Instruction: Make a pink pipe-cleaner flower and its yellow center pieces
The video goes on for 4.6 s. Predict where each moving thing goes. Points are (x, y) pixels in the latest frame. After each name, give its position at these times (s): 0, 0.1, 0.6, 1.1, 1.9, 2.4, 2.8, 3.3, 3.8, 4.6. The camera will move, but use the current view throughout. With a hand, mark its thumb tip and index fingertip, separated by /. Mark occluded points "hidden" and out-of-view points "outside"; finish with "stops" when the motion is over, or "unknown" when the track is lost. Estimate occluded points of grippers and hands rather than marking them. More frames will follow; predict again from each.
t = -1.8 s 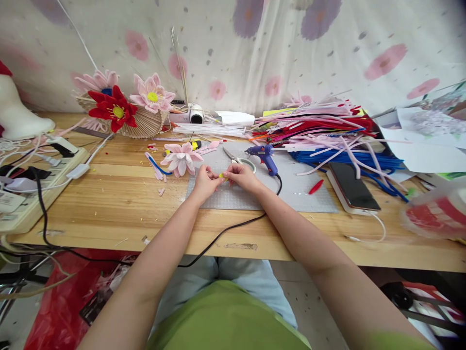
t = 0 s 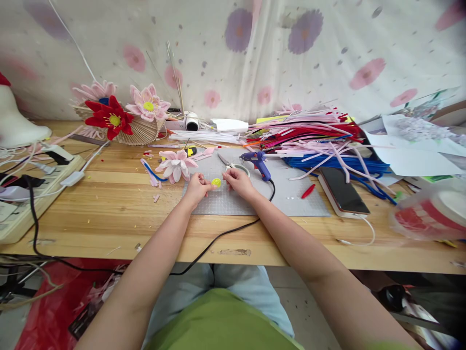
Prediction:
right hand: (221, 173)/(223, 179) (221, 176)/(221, 179) (220, 179)/(219, 181) (224, 173)/(229, 175) (216, 180)/(225, 173) (220, 175)/(230, 173) (220, 178)/(231, 173) (217, 179)/(221, 173) (218, 180)/(225, 173) (220, 180)/(224, 176)

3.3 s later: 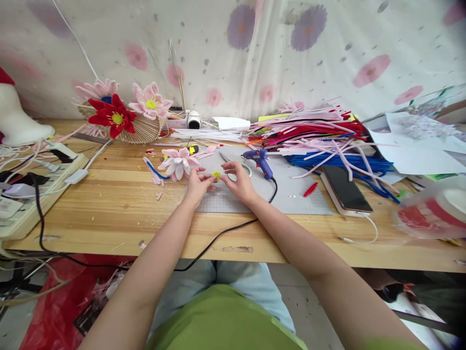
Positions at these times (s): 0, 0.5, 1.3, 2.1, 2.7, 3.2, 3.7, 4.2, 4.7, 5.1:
yellow pipe-cleaner flower center: (216, 176) (219, 179) (221, 176) (220, 180) (219, 180) (219, 181) (218, 181) (207, 168) (197, 170) (192, 169)
pink and white pipe-cleaner flower: (179, 162) (179, 162) (179, 162) (181, 162) (153, 136) (151, 144) (149, 150) (148, 155) stops
left hand: (219, 175)/(204, 170) (219, 175)/(205, 170) (219, 177)/(207, 172) (178, 167)/(169, 155) (149, 140)/(128, 135) unknown
right hand: (220, 177)/(223, 171) (220, 178)/(227, 171) (222, 178)/(227, 174) (222, 181)/(224, 174) (220, 181)/(226, 176) (220, 181)/(225, 177) (218, 180)/(226, 176) (206, 168)/(216, 164) (256, 184)/(266, 186) (249, 162)/(252, 161)

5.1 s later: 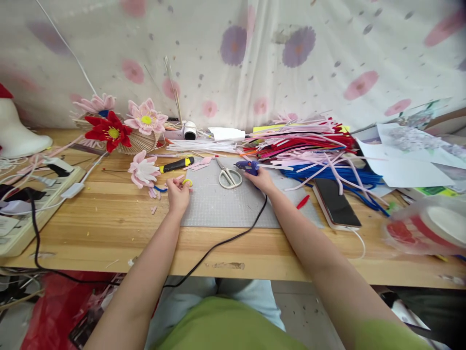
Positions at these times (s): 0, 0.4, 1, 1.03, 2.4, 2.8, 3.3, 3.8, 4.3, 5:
yellow pipe-cleaner flower center: (187, 182) (189, 182) (194, 179) (195, 178) (202, 181) (200, 178) (205, 182) (209, 185) stops
left hand: (190, 182)/(178, 182) (192, 182)/(179, 182) (196, 177)/(184, 176) (197, 177)/(184, 175) (204, 180)/(198, 175) (201, 178)/(192, 176) (205, 180)/(196, 176) (185, 171)/(183, 177) (190, 176)/(187, 177) (201, 171)/(197, 172)
right hand: (244, 174)/(247, 173) (244, 167)/(245, 163) (252, 177)/(259, 174) (250, 177)/(257, 176) (206, 179)/(206, 181) (225, 177)/(230, 171) (211, 175)/(210, 175) (212, 179)/(209, 175) (217, 175)/(215, 173) (221, 175)/(216, 175)

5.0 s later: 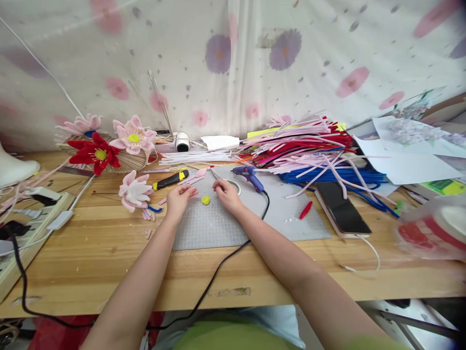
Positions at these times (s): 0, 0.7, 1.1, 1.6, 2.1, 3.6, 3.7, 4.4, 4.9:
length of white string: hidden hidden hidden hidden (191, 145) (219, 206) (215, 211) (185, 213) (191, 210)
white thread spool: (182, 142) (182, 142) (182, 142) (182, 142) (178, 144) (177, 153) stops
left hand: (196, 187)/(192, 188) (192, 180)/(187, 172) (173, 183)/(177, 192) (166, 180)/(175, 192) (168, 181)/(171, 185) (162, 199)/(165, 205) (171, 199)/(175, 202) (167, 200)/(174, 198) (164, 201)/(171, 199)
right hand: (218, 188)/(212, 189) (215, 181)/(209, 179) (199, 155)/(192, 150) (196, 154)/(192, 152) (210, 158)/(202, 157) (278, 194)/(283, 194) (251, 200)/(251, 199) (185, 222)/(193, 220) (206, 196)/(210, 197)

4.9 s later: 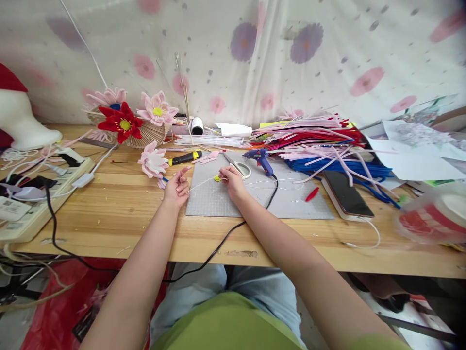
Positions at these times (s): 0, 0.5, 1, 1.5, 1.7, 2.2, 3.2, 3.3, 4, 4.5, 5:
length of white string: (204, 182) (206, 195) (200, 187) (204, 191) (205, 191) (205, 189) (216, 168) (216, 173) (208, 182) (211, 183) (216, 172)
left hand: (180, 171)/(187, 169) (189, 171)/(194, 174) (184, 167)/(197, 172) (200, 175)/(205, 177) (202, 176)/(207, 176) (201, 174)/(208, 176) (124, 172)/(126, 169) (121, 173)/(122, 171) (113, 176)/(115, 174) (113, 177)/(115, 175) (116, 179)/(120, 175)
right hand: (220, 169)/(223, 172) (216, 175)/(216, 177) (207, 184)/(208, 185) (208, 177)/(207, 180) (207, 177)/(207, 180) (205, 178)/(206, 181) (279, 166)/(281, 166) (284, 172)/(284, 171) (274, 184)/(275, 183) (287, 168)/(291, 170) (302, 162)/(306, 163)

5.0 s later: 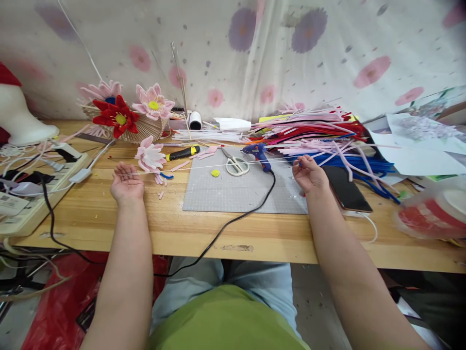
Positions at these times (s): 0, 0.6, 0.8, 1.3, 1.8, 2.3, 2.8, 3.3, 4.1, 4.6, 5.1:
length of white string: (213, 167) (215, 167) (215, 168) (217, 166) (216, 182) (210, 188) (212, 196) (202, 187) (206, 170) (207, 168) (206, 189)
left hand: (112, 174)/(115, 170) (119, 171)/(124, 167) (121, 169)/(128, 166) (124, 164)/(134, 162) (192, 159)/(199, 164) (211, 171)/(215, 176) (215, 173)/(218, 180) (193, 162)/(200, 169) (157, 161)/(163, 166) (162, 163)/(165, 167) (192, 167)/(196, 171)
right hand: (300, 157)/(305, 159) (304, 159)/(306, 158) (307, 160)/(309, 159) (309, 160)/(311, 159) (239, 170)/(241, 166) (209, 171)/(209, 166) (213, 168)/(210, 165) (200, 176)/(199, 169) (238, 170)/(239, 171) (241, 157)/(243, 165) (227, 166)/(233, 174)

